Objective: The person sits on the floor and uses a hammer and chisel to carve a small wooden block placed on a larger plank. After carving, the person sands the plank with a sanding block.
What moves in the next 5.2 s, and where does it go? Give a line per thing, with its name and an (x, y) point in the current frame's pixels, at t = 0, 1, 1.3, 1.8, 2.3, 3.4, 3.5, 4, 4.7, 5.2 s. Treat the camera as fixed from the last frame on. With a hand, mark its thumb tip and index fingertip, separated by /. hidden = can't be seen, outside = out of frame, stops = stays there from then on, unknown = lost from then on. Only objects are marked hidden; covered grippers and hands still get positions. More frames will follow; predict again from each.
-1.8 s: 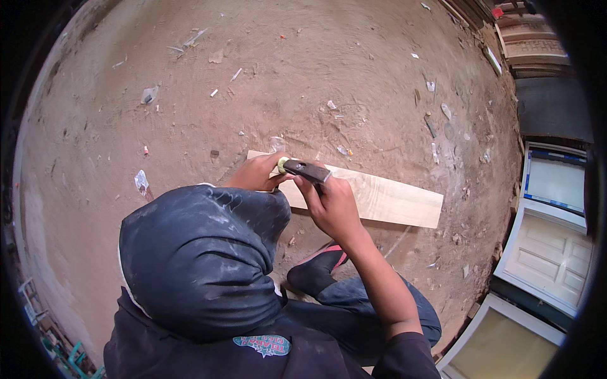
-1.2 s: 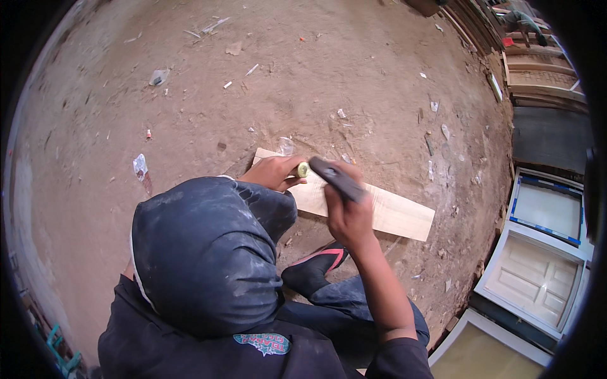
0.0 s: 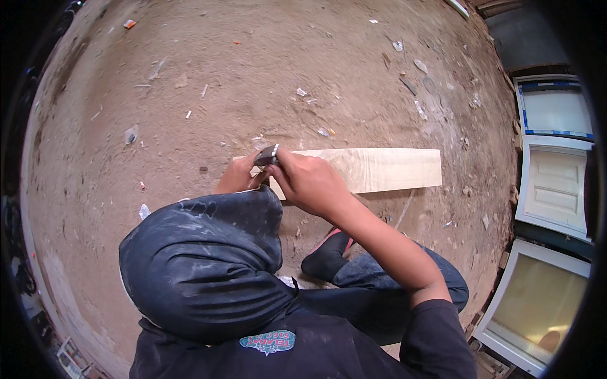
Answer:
hammer with wooden handle: (272, 161) (287, 157) (292, 159) (289, 156) (289, 159) (296, 154) (293, 164) (290, 158) (298, 156) (300, 151)
chisel with yellow-green handle: (260, 176) (257, 161) (264, 163) (268, 157) (271, 157) (274, 156) (274, 154) (270, 153) (277, 154) (278, 156)
right hand: (276, 171)/(281, 164) (287, 166)/(300, 170) (294, 169)/(306, 166) (287, 169)/(305, 173) (287, 172)/(299, 171) (293, 167)/(307, 167) (293, 172)/(308, 173) (294, 168)/(307, 168) (299, 167)/(312, 167) (303, 162)/(311, 163)

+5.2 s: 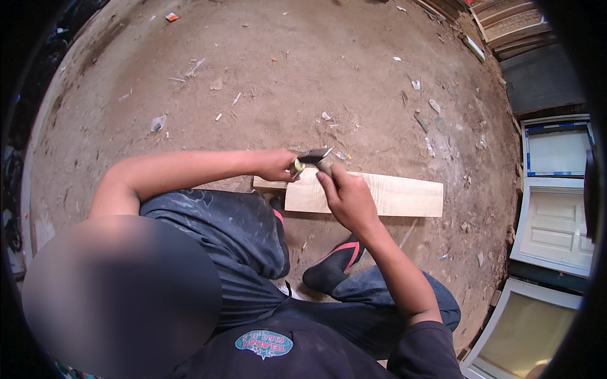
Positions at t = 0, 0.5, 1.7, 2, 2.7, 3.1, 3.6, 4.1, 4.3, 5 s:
hammer with wooden handle: (322, 165) (322, 162) (313, 174) (334, 164) (334, 171) (330, 165) (332, 166) (333, 164) (340, 160) (325, 172)
left hand: (295, 182)/(295, 172) (291, 179)/(295, 169) (291, 180)/(294, 173) (291, 182)/(293, 174) (309, 176)/(315, 157) (324, 167)/(321, 157) (325, 163)/(319, 161) (321, 154)/(317, 146) (294, 179)/(302, 139) (295, 184)/(292, 175)
right hand: (324, 174)/(330, 177) (322, 172)/(327, 174) (316, 183)/(326, 184) (328, 170)/(328, 165) (329, 177)/(334, 173) (326, 173)/(330, 175) (328, 174)/(334, 180) (336, 187)/(346, 189) (341, 185)/(352, 187) (327, 199)/(337, 202)

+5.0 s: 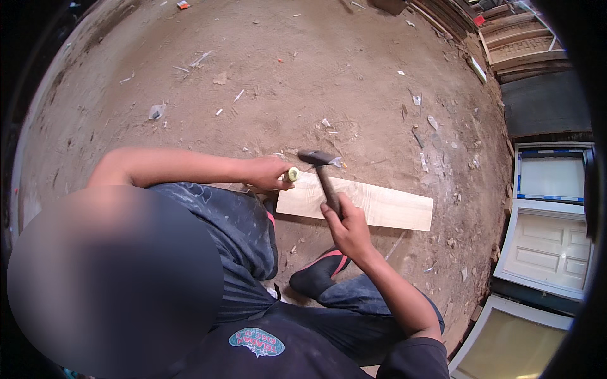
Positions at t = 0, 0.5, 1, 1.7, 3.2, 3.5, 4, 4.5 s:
hammer with wooden handle: (324, 180) (328, 188) (327, 191) (350, 189) (357, 172) (347, 174) stops
chisel with yellow-green handle: (291, 175) (292, 175) (294, 175) (290, 173) (289, 158) (281, 166) (282, 175) (287, 160)
left hand: (292, 188)/(289, 179) (293, 188)/(293, 177) (296, 189)/(291, 179) (291, 187)/(289, 179) (288, 171)/(292, 167) (278, 179)/(282, 175) (276, 185)/(280, 181) (283, 170)/(273, 167)
right hand: (324, 207)/(334, 210) (325, 211)/(334, 214) (328, 212)/(337, 210) (332, 207)/(338, 206) (351, 190)/(354, 200) (345, 194)/(349, 203) stops

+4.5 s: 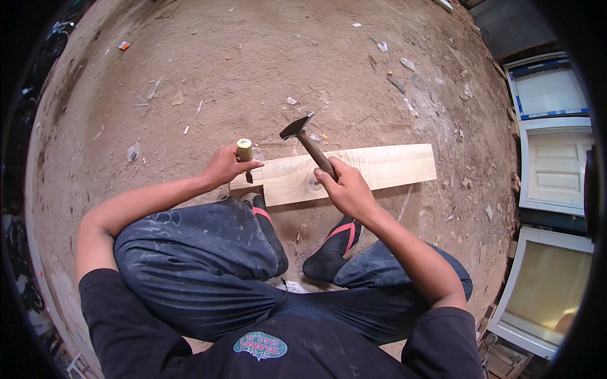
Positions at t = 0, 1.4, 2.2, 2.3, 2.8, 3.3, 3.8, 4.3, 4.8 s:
hammer with wooden handle: (314, 152) (310, 151) (308, 153) (308, 153) (292, 162) (277, 171) (275, 179) (281, 168) (280, 173)
chisel with yellow-green handle: (246, 155) (250, 157) (252, 162) (254, 165) (256, 165) (256, 166) (257, 159) (256, 162) (257, 165)
left hand: (256, 163)/(246, 164) (258, 167)/(258, 155) (260, 171)/(260, 158) (260, 173)/(262, 161) (260, 176)/(266, 166) stops
right hand: (316, 170)/(328, 177) (314, 171)/(325, 178) (312, 172)/(323, 181) (312, 171)/(323, 181) (302, 183)/(315, 186) (289, 191)/(303, 187) (291, 196)/(303, 192) (289, 190)/(300, 183) (291, 189)/(304, 186)

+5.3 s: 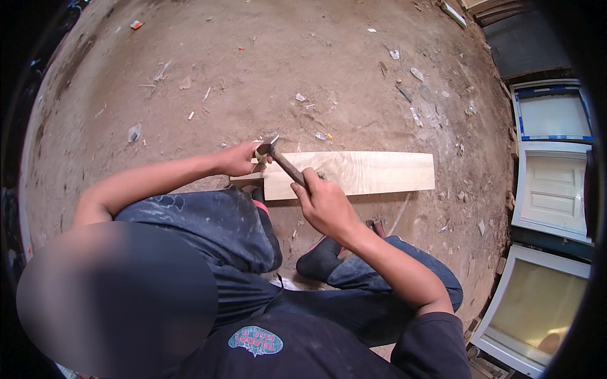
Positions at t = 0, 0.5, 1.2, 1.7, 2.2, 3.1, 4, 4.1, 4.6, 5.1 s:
hammer with wooden handle: (286, 167) (282, 168) (285, 165) (300, 155) (287, 162) (284, 163) (301, 149) (308, 142) (305, 141) (313, 153)
chisel with yellow-green handle: (260, 157) (257, 161) (262, 157) (262, 154) (265, 155) (265, 157) (277, 155) stops
left hand: (265, 167)/(271, 161) (270, 170)/(269, 159) (267, 166)/(270, 160) (269, 165)/(269, 159) (271, 167)/(273, 158) (270, 168)/(271, 161) (261, 150)/(276, 125) (274, 116)/(283, 100) (312, 112)/(305, 122) (327, 114)/(308, 129)
right hand: (296, 185)/(308, 182) (290, 186)/(298, 180) (291, 181)/(303, 177) (294, 175)/(302, 164) (291, 176)/(302, 175) (291, 177)/(302, 174) (306, 166)/(316, 171) (312, 158)/(321, 167) (310, 156)/(316, 173) (314, 167)/(319, 177)

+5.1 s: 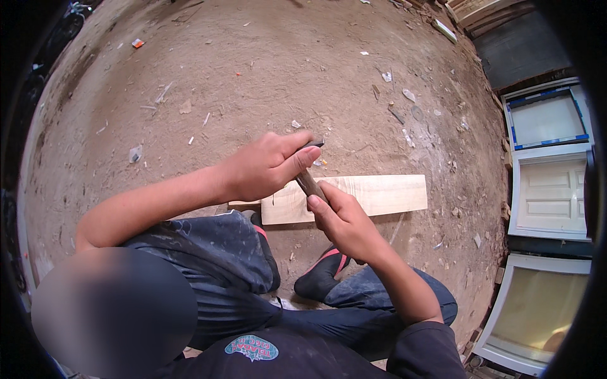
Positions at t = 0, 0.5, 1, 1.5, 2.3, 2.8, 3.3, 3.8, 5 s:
hammer with wooden handle: (308, 184) (314, 186) (332, 246) (353, 264) (339, 323) (330, 311) (313, 194) (317, 201) (318, 218)
left hand: (321, 150)/(303, 161) (313, 101)/(337, 141) (343, 150)/(351, 190) (321, 174)/(329, 200) (276, 302)/(336, 289) (293, 301)/(340, 277) (258, 158)/(272, 138) (275, 198)/(274, 191) (275, 198)/(286, 183)
right hand: (309, 197)/(314, 205) (326, 193)/(318, 223) (340, 251)/(330, 270) (408, 302)/(378, 270) (385, 340)/(373, 315) (363, 332)/(346, 313) (322, 229)/(328, 234) (316, 231)/(323, 233) (328, 235)/(334, 234)

